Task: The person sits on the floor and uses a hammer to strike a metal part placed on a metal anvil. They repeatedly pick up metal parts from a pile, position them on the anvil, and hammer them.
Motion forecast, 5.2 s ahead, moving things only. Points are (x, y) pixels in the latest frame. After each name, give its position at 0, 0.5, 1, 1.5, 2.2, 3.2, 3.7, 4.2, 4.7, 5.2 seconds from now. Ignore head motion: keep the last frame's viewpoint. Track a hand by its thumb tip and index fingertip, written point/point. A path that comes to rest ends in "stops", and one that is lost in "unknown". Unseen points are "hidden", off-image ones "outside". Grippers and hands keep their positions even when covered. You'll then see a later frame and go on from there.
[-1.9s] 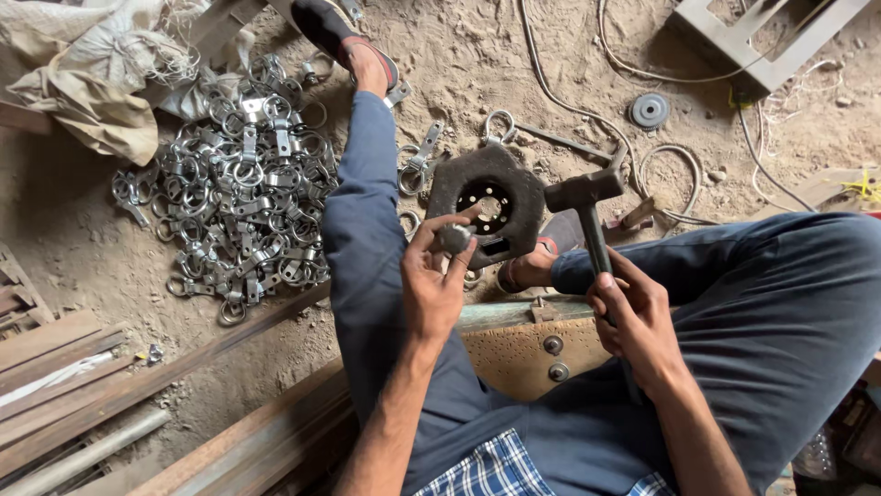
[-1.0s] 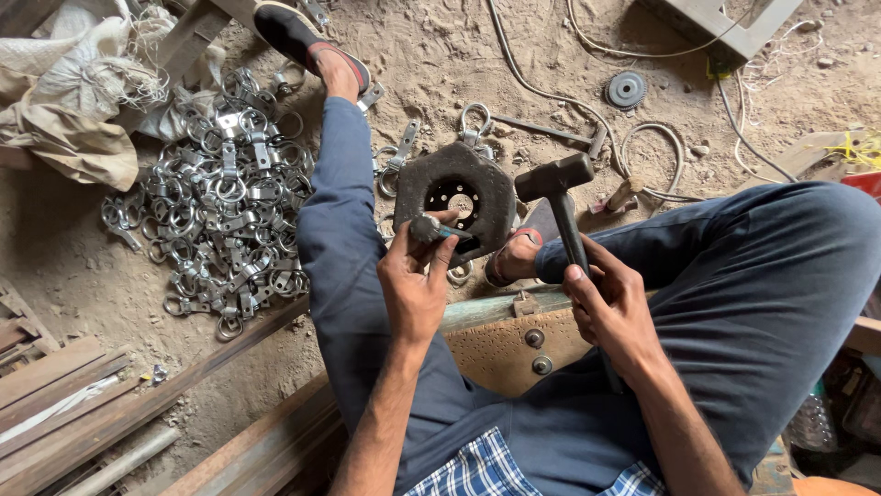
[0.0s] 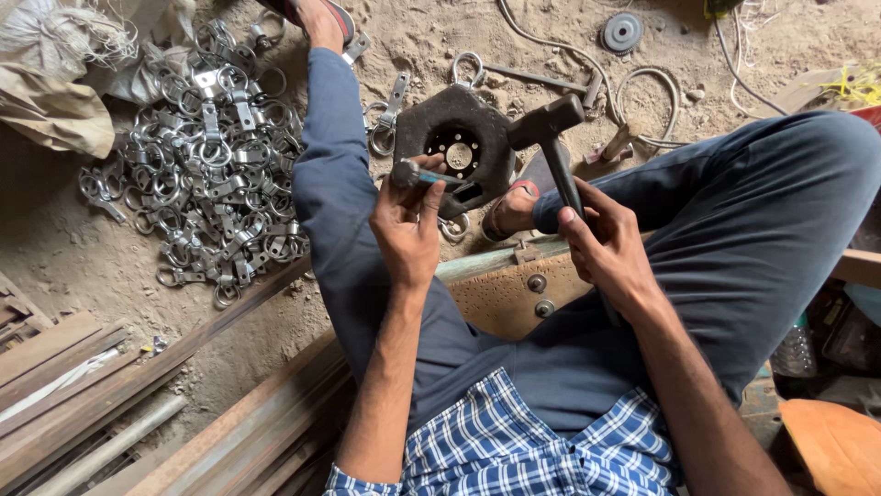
small sledge hammer: (559, 165) (557, 161) (554, 156) (555, 220) (538, 209) (490, 225) (496, 254) (496, 262) (492, 268) (487, 270)
steel punch chisel: (420, 176) (436, 175) (453, 167) (475, 183) (446, 177) (450, 209) (456, 218) (451, 224) (388, 241) (384, 235)
left hand: (443, 184)/(429, 160) (457, 180)/(445, 156) (472, 177)/(458, 155) (488, 192)/(475, 163) (469, 187)/(460, 160) (474, 209)/(465, 186) (481, 218)/(465, 196) (480, 223)/(468, 203) (400, 245)/(377, 213) (405, 234)/(387, 208)
right hand: (562, 212)/(564, 175) (557, 208)/(561, 172) (568, 196)/(562, 166) (563, 277)/(572, 220) (563, 280)/(565, 218) (534, 275)/(526, 220) (530, 305)/(522, 256) (523, 315)/(524, 261) (519, 320)/(516, 264) (511, 320)/(511, 262)

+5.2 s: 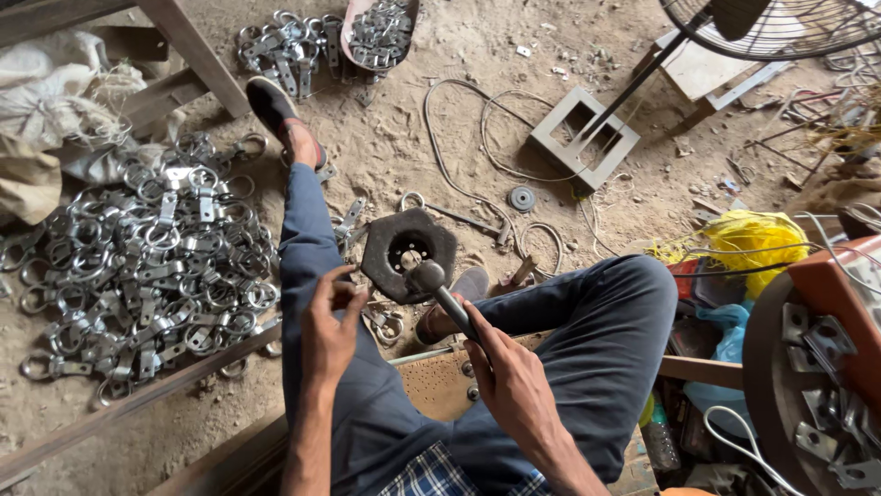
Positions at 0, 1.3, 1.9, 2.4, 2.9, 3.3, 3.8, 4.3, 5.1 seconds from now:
small sledge hammer: (449, 303) (454, 308) (458, 302) (554, 297) (468, 295) (471, 289) (517, 256) (473, 297) (472, 311)
steel punch chisel: (347, 293) (330, 307) (398, 297) (408, 291) (409, 293) (409, 290) (408, 288) (402, 290) (381, 295)
left hand: (367, 293)/(353, 272) (318, 312)/(320, 293) (419, 300)/(406, 266) (427, 295)/(418, 273) (424, 295)/(418, 272) (425, 294)/(419, 270) (423, 294)/(414, 271) (419, 297)/(405, 265) (393, 290)/(384, 262)
right hand: (465, 346)/(468, 295) (474, 338)/(472, 318) (480, 328)/(475, 324) (542, 339)/(545, 326) (488, 330)/(485, 321) (484, 328)/(486, 321) (524, 306)/(518, 307) (491, 331)/(480, 345) (487, 341)/(468, 352)

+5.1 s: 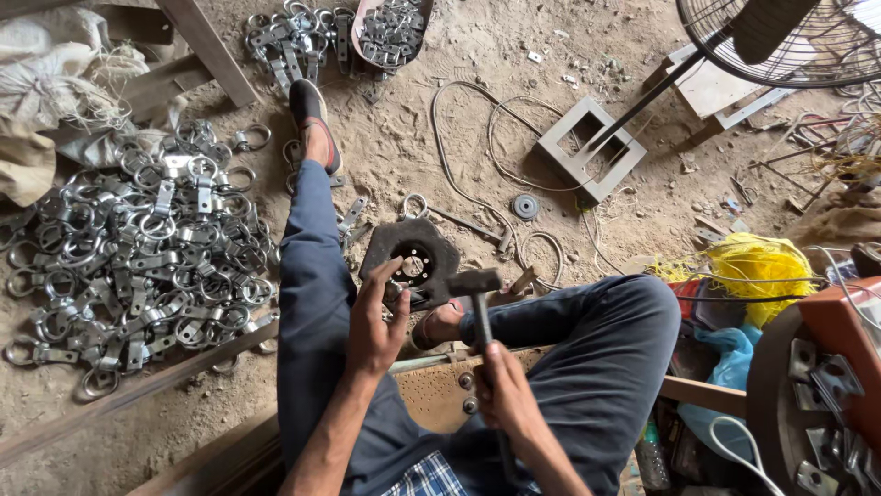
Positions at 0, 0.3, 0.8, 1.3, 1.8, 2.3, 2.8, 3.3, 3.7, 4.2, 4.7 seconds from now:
small sledge hammer: (480, 317) (510, 328) (504, 323) (506, 321) (500, 319) (499, 320) (496, 318) (463, 291) (471, 277) (471, 267) (459, 291)
steel punch chisel: (392, 295) (378, 293) (424, 355) (428, 380) (432, 403) stops
metal bracket with ring: hidden hidden (413, 299) (413, 299) (412, 298) (405, 282) (405, 272) hidden hidden hidden hidden
left hand: (404, 291)/(397, 261) (388, 286)/(383, 269) (437, 353)/(430, 343) (459, 387)/(444, 373) (416, 309)/(411, 291) (416, 293)/(408, 264) (424, 298)/(411, 255) (431, 307)/(376, 238) stops
right hand: (494, 348)/(474, 357) (521, 343)/(498, 356) (512, 338)/(490, 347) (516, 341)/(494, 349) (508, 337)/(487, 348) (508, 338)/(487, 348) (504, 339)/(486, 350) (476, 332)/(483, 332) (487, 322)/(489, 323) (488, 314)/(486, 323) (478, 324)/(481, 321)

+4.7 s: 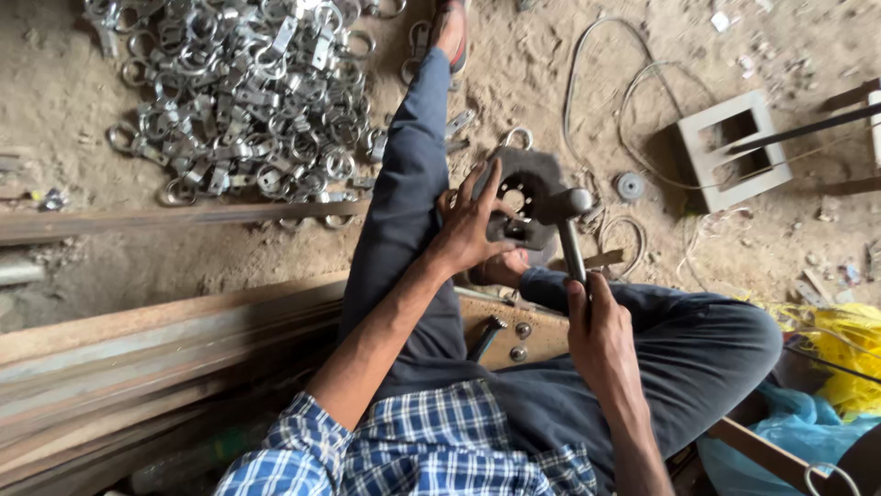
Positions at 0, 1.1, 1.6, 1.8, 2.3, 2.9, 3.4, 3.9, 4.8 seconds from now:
small sledge hammer: (569, 241) (558, 247) (586, 245) (549, 251) (586, 286) (606, 160) (566, 127) (571, 128) (570, 137)
metal bracket with ring: hidden hidden hidden hidden (502, 205) (526, 146) (522, 153) stops
left hand: (517, 246)/(496, 157) (515, 245)/(501, 161) (513, 246)/(505, 164) (512, 247)/(506, 164) (520, 206)/(516, 196) (515, 174)/(521, 135) (508, 178)/(520, 147) stops
right hand: (577, 282)/(575, 280) (564, 285)/(569, 292) (580, 287)/(584, 292) (557, 290)/(566, 296) (588, 319)/(564, 322) (618, 205)/(606, 218) (576, 151)/(570, 176) (586, 150)/(578, 178) (581, 159)/(572, 188)

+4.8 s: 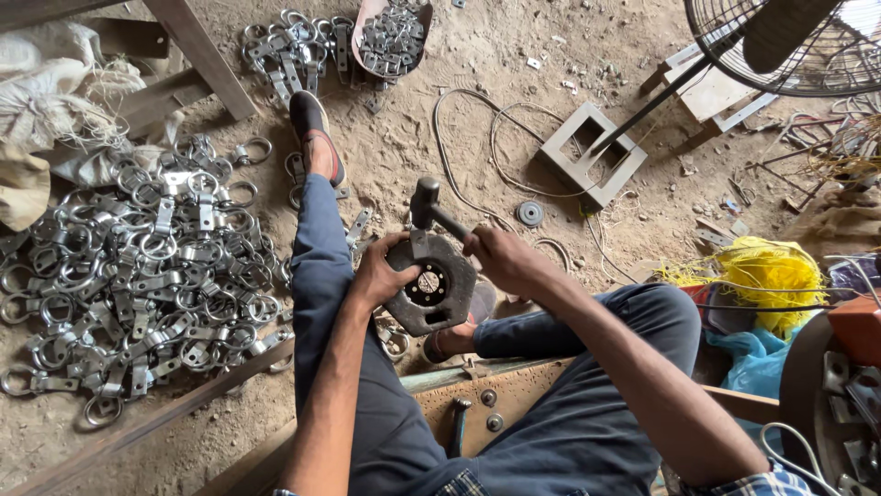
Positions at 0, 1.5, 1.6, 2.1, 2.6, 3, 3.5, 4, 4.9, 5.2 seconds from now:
small sledge hammer: (447, 222) (449, 224) (452, 221) (445, 216) (444, 254) (434, 253) (439, 259) (431, 264) (453, 299) (456, 299)
metal bracket with ring: (417, 244) (420, 239) (422, 237) (423, 238) (424, 243) (423, 240) hidden hidden (345, 230) (331, 236)
left hand: (418, 266)/(415, 237) (420, 271)/(411, 237) (421, 270)/(411, 236) (421, 270)/(411, 238) (419, 271)/(414, 234) (417, 267)/(413, 233) (417, 269)/(412, 232) (414, 272)/(411, 236) (319, 231)/(337, 207) (312, 238)/(328, 213)
right hand: (464, 237)/(471, 260) (473, 245)/(475, 261) (473, 248)/(474, 259) (468, 240)/(467, 255) (464, 283)/(472, 277) (458, 279)/(443, 246) (456, 291)/(446, 258) (452, 300)/(438, 263) (476, 341)/(464, 303) (479, 337)/(469, 300)

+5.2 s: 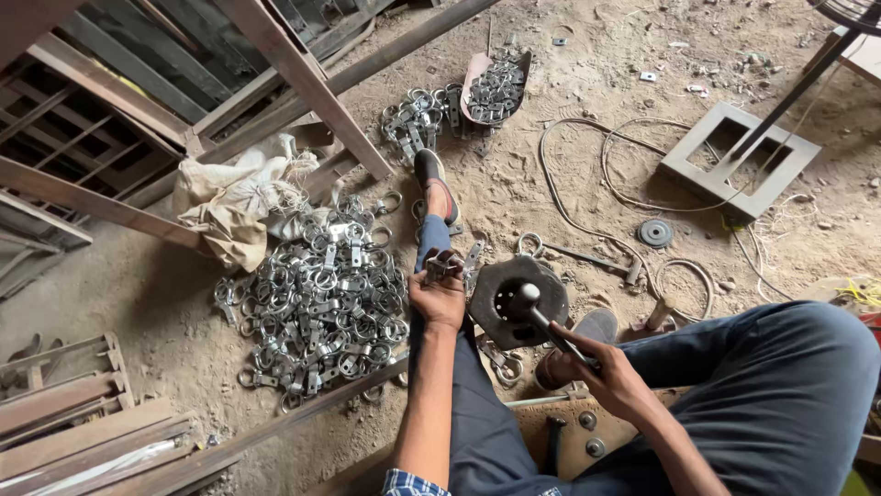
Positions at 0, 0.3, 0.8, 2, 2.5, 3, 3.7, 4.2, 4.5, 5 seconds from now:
small sledge hammer: (541, 320) (540, 316) (536, 316) (540, 316) (540, 315) (538, 314) (540, 313) (538, 314) (529, 310) (510, 280)
metal bracket with ring: (442, 267) (448, 266) (476, 261) (496, 271) (499, 270) (499, 270) (499, 270) (502, 268) (506, 268) (509, 265)
left hand: (422, 270)/(434, 248) (431, 261)/(441, 249) (469, 254)/(474, 245) (485, 267)/(498, 252) (451, 275)/(450, 266) (450, 276)/(451, 266) (446, 271)/(445, 255) (501, 288)/(498, 255) (509, 299)/(498, 258) (514, 303)/(503, 257)
right hand: (566, 357)/(554, 320) (564, 354)/(551, 320) (556, 353)/(546, 319) (560, 350)/(548, 316) (564, 353)/(552, 318) (560, 350)/(549, 315) (561, 347)/(551, 315) (556, 352)/(545, 316) (556, 346)/(540, 311) (533, 314)/(517, 280)

